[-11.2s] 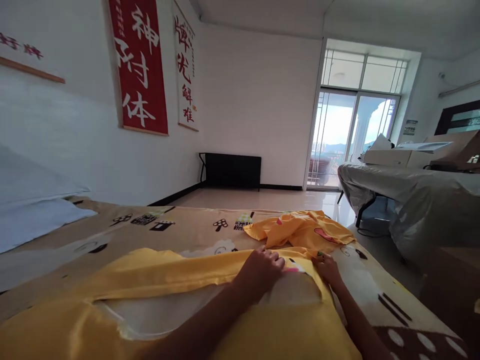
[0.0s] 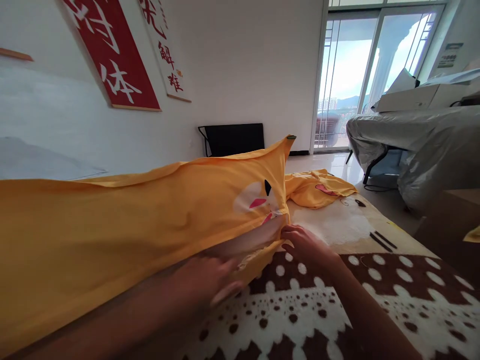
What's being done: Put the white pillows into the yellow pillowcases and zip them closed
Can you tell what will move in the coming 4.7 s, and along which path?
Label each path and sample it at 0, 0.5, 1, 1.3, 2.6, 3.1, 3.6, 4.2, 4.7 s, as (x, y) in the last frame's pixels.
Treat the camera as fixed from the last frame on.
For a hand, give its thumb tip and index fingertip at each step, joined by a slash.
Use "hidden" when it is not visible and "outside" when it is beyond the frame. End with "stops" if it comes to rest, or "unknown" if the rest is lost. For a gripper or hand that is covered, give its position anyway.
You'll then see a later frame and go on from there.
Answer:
yellow pillowcase: (157, 235) (148, 246) (142, 252) (148, 243) (179, 231) (183, 229) (171, 230) (172, 226) (167, 229)
white pillow: (217, 252) (199, 270) (204, 289) hidden hidden hidden (229, 238) (209, 242) (195, 253)
right hand: (285, 245)/(281, 247) (282, 246)/(271, 241) (282, 237)/(282, 229) (285, 239)/(283, 238) (291, 241)/(286, 233) (293, 238)/(289, 234) (286, 226)/(285, 227) (285, 231)/(283, 229) (280, 233)/(280, 231)

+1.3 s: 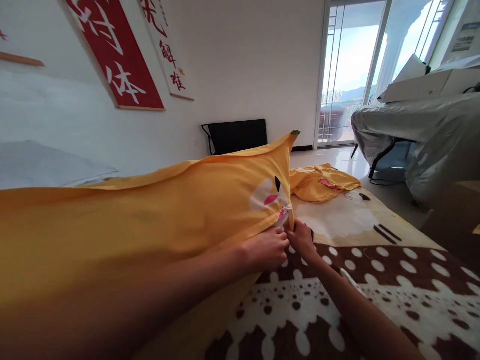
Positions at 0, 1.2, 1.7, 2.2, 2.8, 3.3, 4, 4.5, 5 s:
yellow pillowcase: (157, 235) (186, 225) (190, 223) (179, 224) (179, 220) (175, 223) (175, 221) (178, 217) (180, 215)
white pillow: hidden hidden hidden (233, 231) (215, 235) (202, 245) (201, 245) (203, 239) (206, 237)
right hand: (288, 232)/(286, 231) (294, 234)/(288, 227) (296, 231)/(292, 228) (289, 220)/(288, 221) (287, 224)/(286, 223) (282, 226)/(283, 225) (281, 228)/(280, 224) (278, 223)/(278, 223) (277, 221)/(277, 221)

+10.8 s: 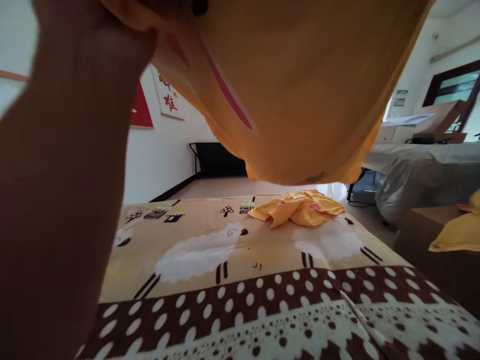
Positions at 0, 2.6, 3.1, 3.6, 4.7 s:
yellow pillowcase: hidden hidden (224, 284) (237, 268) (253, 250)
white pillow: hidden hidden (224, 285) (235, 266) (255, 263)

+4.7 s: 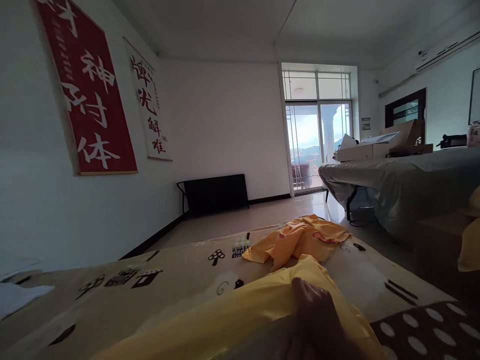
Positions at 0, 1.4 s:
yellow pillowcase: (255, 320) outside
white pillow: (259, 345) outside
left hand: (320, 326)/(327, 318) (321, 339)/(312, 339)
right hand: (305, 297)/(294, 299) (316, 277)/(306, 265)

